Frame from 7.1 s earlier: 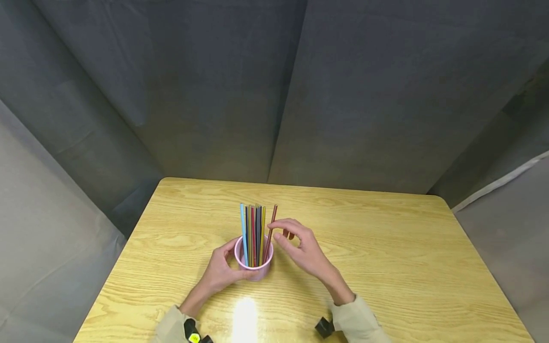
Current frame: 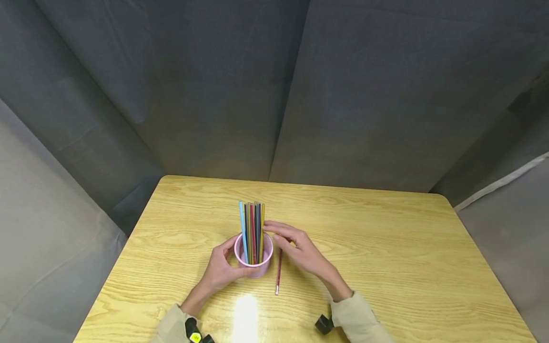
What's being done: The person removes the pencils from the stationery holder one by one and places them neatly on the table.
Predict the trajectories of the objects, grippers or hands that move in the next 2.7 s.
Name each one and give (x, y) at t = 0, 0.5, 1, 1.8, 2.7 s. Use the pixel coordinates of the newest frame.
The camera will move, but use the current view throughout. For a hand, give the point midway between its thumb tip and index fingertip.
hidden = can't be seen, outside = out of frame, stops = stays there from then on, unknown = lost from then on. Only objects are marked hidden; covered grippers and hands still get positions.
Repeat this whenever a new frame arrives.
yellow pencil: (262, 234) (262, 234) (263, 235) (269, 233) (279, 228)
right hand: (281, 232) (277, 233) (278, 233) (284, 231) (296, 224)

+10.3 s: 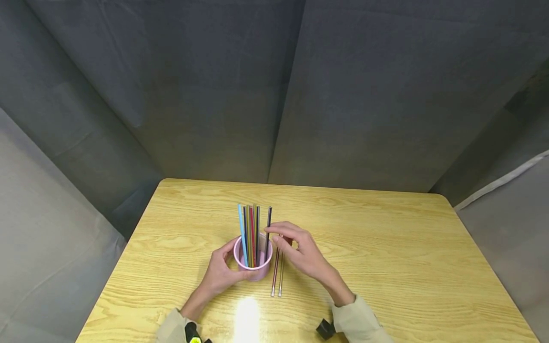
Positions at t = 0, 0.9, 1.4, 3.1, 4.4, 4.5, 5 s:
dark blue striped pencil: (268, 236) (282, 230) (295, 223) (290, 259) (284, 262) stops
right hand: (281, 233) (297, 225) (311, 216) (301, 243) (297, 236) (297, 234) (287, 233)

